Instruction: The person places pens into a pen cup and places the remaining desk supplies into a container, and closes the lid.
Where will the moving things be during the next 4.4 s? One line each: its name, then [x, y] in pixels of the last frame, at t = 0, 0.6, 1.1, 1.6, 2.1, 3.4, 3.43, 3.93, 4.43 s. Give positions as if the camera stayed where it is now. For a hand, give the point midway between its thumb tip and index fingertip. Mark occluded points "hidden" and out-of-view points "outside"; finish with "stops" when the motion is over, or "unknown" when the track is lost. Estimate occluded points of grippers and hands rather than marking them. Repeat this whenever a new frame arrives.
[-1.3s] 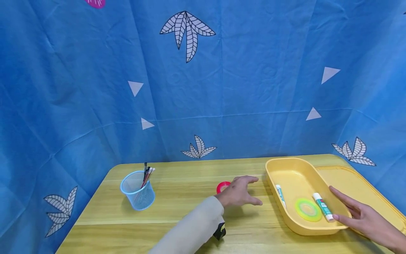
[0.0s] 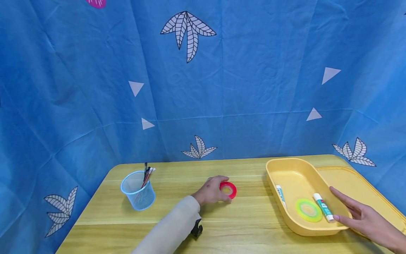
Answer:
red tape roll: [227, 190] [228, 191] [234, 187] [244, 183] [255, 183] [277, 192] [278, 192] [283, 195] [287, 201]
left hand: [231, 189] [230, 188] [236, 185] [246, 181] [256, 181] [278, 190] [279, 190] [286, 190] [280, 188]

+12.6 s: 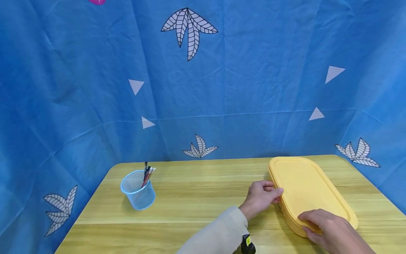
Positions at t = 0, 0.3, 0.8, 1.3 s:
right hand: [301, 227] [301, 227] [308, 213] [330, 194]

